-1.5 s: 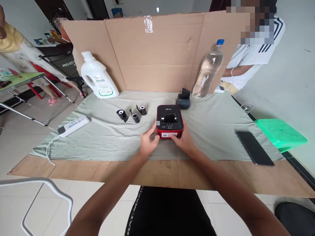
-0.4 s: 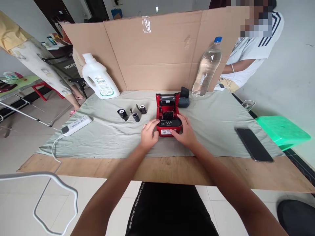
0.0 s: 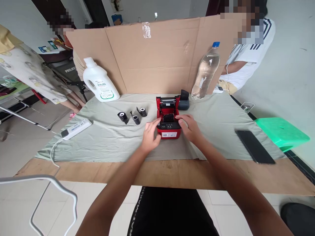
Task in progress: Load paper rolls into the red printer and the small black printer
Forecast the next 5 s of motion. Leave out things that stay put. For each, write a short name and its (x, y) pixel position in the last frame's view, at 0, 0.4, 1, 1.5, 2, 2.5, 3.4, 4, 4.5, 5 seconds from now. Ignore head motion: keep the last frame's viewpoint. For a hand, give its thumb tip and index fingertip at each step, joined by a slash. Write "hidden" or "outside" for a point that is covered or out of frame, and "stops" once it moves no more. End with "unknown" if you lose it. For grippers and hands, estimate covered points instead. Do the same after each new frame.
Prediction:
black paper roll with white core: (168, 118) (168, 119) (158, 119) (151, 120) (148, 120) (151, 113) (146, 118) (142, 121) stops
black paper roll with glossy tail: (136, 119) (136, 119) (136, 119) (136, 119) (136, 119) (136, 119) (133, 118) (165, 109) (166, 115) (165, 116)
left hand: (158, 134)/(161, 119) (160, 138)/(165, 123) (149, 124)/(149, 116) (150, 125)/(146, 115) (149, 124)/(145, 118) (156, 130)/(154, 128) (156, 133)/(158, 133) (155, 132)/(156, 131) (154, 127)/(154, 123) (154, 104)/(159, 106)
right hand: (179, 120)/(175, 117) (168, 120)/(169, 120) (162, 120)/(161, 118) (154, 122)/(151, 121) (151, 121)/(148, 118) (151, 114)/(145, 108) (135, 119)/(133, 119) (172, 116)/(171, 116) (169, 119)/(172, 120) (172, 121)/(173, 125)

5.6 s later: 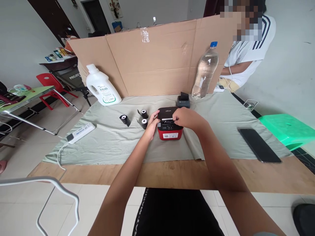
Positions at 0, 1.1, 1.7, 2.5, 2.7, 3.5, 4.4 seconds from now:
red printer with black lid: (170, 125) (170, 124) (170, 124) (169, 124) (169, 124) (169, 124) (168, 115)
left hand: (159, 121)/(160, 111) (160, 119)/(160, 111) (160, 122)/(159, 112) (160, 121)/(158, 111) (160, 122)/(158, 111) (158, 121)/(158, 117) (158, 112)/(158, 108)
right hand: (179, 121)/(177, 125) (176, 120)/(173, 114) (177, 119)/(174, 114) (177, 120)/(173, 115) (177, 120)/(174, 115) (180, 121)/(178, 114) (169, 125)/(172, 111)

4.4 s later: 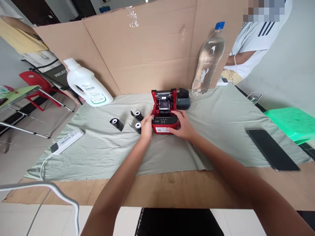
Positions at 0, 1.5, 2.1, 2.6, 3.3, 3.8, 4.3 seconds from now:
left hand: (153, 115)/(154, 109) (161, 114)/(161, 116) (157, 113)/(156, 103) (153, 113)/(155, 113) (164, 111)/(161, 106) (158, 110)/(158, 112) (158, 113)/(158, 114)
right hand: (167, 129)/(170, 112) (177, 94)/(177, 87) (175, 112)/(176, 102) (177, 113)/(178, 106) (174, 92)/(172, 91) (174, 98)/(175, 99) (176, 96)/(176, 99)

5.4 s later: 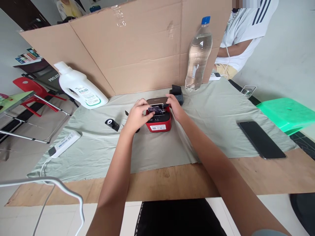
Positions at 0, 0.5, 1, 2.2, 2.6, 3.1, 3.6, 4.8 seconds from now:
red printer with black lid: (158, 116) (158, 116) (158, 116) (157, 116) (154, 109) (152, 95) stops
small black printer: (177, 97) (177, 97) (177, 97) (177, 97) (177, 97) (177, 97) (174, 96) (170, 131)
left hand: (153, 112)/(152, 114) (155, 114)/(153, 117) (152, 113)/(152, 114) (148, 111)/(148, 106) (146, 104)/(148, 101) (147, 91)/(148, 90) (172, 137)/(171, 126) (162, 140)/(162, 129)
right hand: (166, 101)/(165, 96) (166, 99)/(165, 96) (167, 105)/(164, 97) (166, 110)/(165, 102) (155, 117)/(159, 97) (154, 100)/(154, 89) (169, 105)/(182, 88) (167, 137)/(177, 117)

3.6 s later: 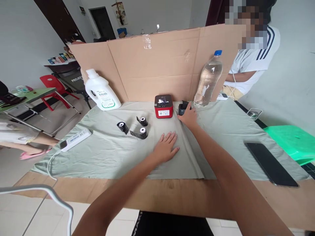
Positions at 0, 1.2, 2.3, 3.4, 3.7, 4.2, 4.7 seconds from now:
small black printer: (184, 109) (179, 140) stops
black paper roll with white core: hidden hidden hidden (177, 133) (177, 133) (175, 131) (164, 136)
left hand: (179, 148)/(178, 136) (168, 149)/(170, 138) (163, 145)/(170, 136) (162, 142)/(169, 136) (164, 145)/(171, 134) (164, 146)/(176, 143) (159, 134)/(161, 134)
right hand: (178, 116)/(191, 103) (174, 147)/(186, 129) (169, 149)/(183, 133) (185, 128)/(179, 128) (189, 128)/(182, 127) (179, 135)/(176, 132) (169, 136)/(166, 132)

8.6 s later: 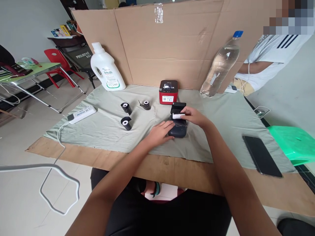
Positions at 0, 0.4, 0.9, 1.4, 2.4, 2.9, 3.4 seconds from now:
small black printer: (178, 126) (178, 126) (178, 126) (177, 127) (181, 118) (188, 94) (189, 97)
left hand: (173, 137)/(176, 125) (173, 136)/(176, 126) (170, 133)/(174, 130) (169, 133)/(169, 136) (170, 138)/(172, 128) (169, 138)/(170, 126) (162, 98)/(163, 88)
right hand: (179, 118)/(182, 115) (180, 121)/(179, 119) (184, 109)/(183, 109) (180, 123)/(178, 115) (175, 125)/(188, 112) (182, 101)/(196, 91) (167, 99)/(178, 85)

